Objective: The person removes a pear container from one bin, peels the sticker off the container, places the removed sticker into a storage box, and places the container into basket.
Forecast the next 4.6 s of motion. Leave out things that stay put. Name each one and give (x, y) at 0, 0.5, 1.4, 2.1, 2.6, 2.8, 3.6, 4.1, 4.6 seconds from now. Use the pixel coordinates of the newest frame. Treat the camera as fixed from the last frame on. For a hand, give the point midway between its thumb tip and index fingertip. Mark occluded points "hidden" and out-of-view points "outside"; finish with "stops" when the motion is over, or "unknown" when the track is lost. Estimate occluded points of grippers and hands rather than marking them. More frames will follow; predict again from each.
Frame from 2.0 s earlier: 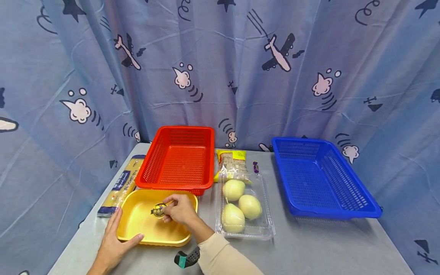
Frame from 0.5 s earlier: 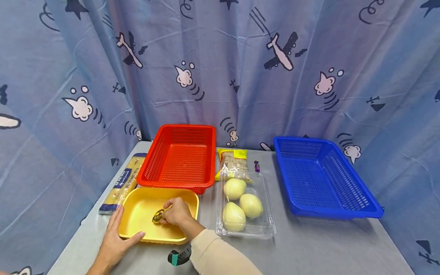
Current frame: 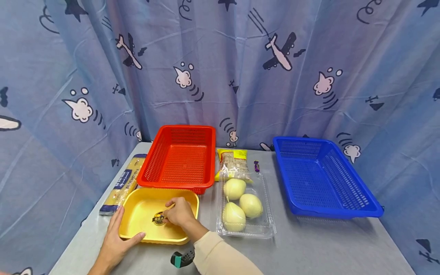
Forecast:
right hand: (172, 211) (173, 207) (176, 201) (189, 200) (202, 198) (207, 197) (233, 191) (244, 189) (258, 185)

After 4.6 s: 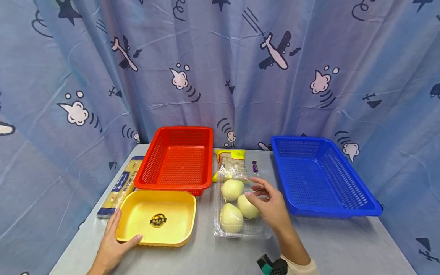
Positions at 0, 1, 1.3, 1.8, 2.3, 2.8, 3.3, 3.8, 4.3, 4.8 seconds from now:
left hand: (138, 220) (138, 220) (138, 220) (138, 220) (135, 217) (134, 209) (136, 204) (147, 203) (163, 201) (176, 199)
right hand: (255, 186) (266, 188) (265, 189) (263, 190) stops

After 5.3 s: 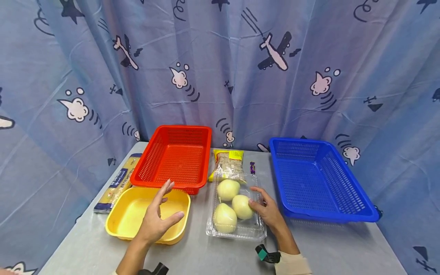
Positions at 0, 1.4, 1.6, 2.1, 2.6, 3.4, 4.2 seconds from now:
left hand: (184, 196) (222, 194) (225, 194) (230, 194) (231, 193) (233, 196) (234, 190)

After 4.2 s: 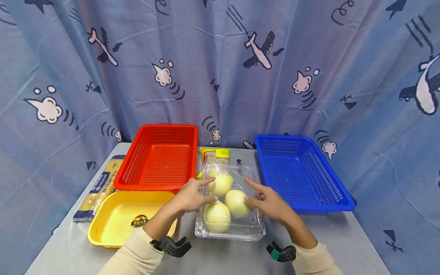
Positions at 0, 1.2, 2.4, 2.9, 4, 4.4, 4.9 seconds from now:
clear plastic container of pears: (230, 202) (206, 178) (166, 152) (159, 150) (161, 156) (162, 159) (161, 162)
left hand: (224, 188) (201, 165) (161, 141) (155, 141) (158, 149) (158, 154) (157, 157)
right hand: (251, 188) (232, 165) (191, 142) (182, 141) (181, 150) (182, 154) (182, 156)

